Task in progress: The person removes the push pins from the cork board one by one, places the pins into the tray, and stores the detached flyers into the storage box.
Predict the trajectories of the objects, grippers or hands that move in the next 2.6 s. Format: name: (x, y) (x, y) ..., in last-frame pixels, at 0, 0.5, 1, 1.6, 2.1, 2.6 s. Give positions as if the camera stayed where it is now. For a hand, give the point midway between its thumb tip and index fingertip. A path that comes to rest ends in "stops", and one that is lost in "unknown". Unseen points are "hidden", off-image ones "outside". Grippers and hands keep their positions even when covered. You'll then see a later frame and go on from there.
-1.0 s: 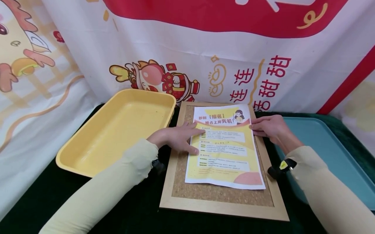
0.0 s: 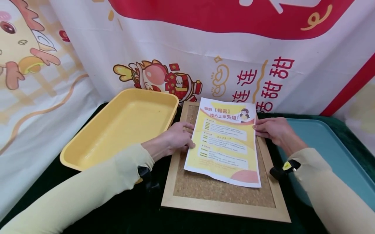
yellow and white printed flyer: (224, 140) (222, 129) (203, 121) (159, 118) (135, 127) (131, 134)
left hand: (193, 136) (187, 127) (168, 119) (125, 116) (105, 122) (108, 126)
right hand: (251, 122) (248, 112) (234, 102) (196, 102) (174, 107) (167, 109)

